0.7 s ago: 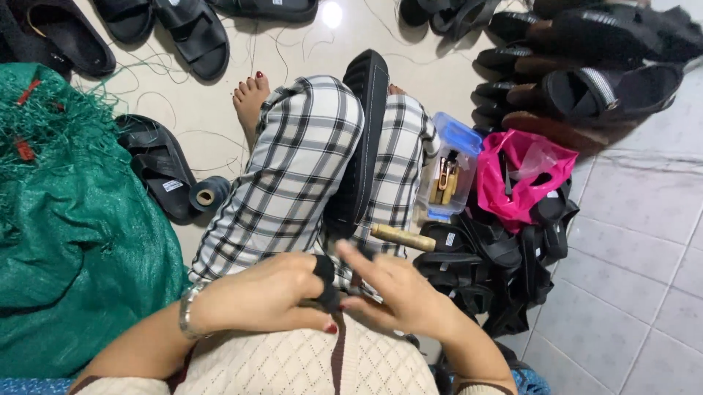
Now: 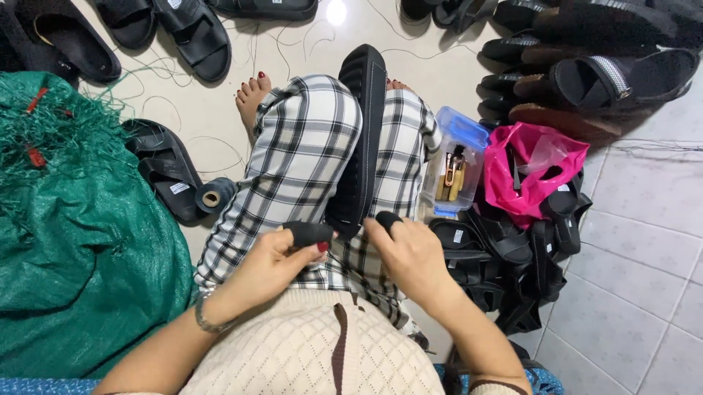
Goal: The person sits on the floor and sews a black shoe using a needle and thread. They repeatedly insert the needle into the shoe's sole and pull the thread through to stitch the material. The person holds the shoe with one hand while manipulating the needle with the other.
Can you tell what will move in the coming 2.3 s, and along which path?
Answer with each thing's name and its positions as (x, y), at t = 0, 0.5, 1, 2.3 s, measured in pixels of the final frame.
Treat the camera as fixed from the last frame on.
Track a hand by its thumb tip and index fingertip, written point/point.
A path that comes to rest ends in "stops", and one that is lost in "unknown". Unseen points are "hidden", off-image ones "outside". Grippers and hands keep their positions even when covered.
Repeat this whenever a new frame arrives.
wooden-handled sewing awl: (398, 237) (399, 239) (404, 246) (600, 314)
black shoe with ridged sole: (358, 140) (358, 146) (368, 152) (361, 153)
strand of dark sewing thread: hidden (345, 229) (350, 233) (504, 272)
left hand: (323, 256)/(329, 249) (331, 245)/(333, 232) (333, 249)/(335, 239) (347, 247)/(325, 240)
right hand: (372, 233)/(364, 220) (388, 241)/(368, 227) (396, 256)/(374, 233) (670, 323)/(679, 326)

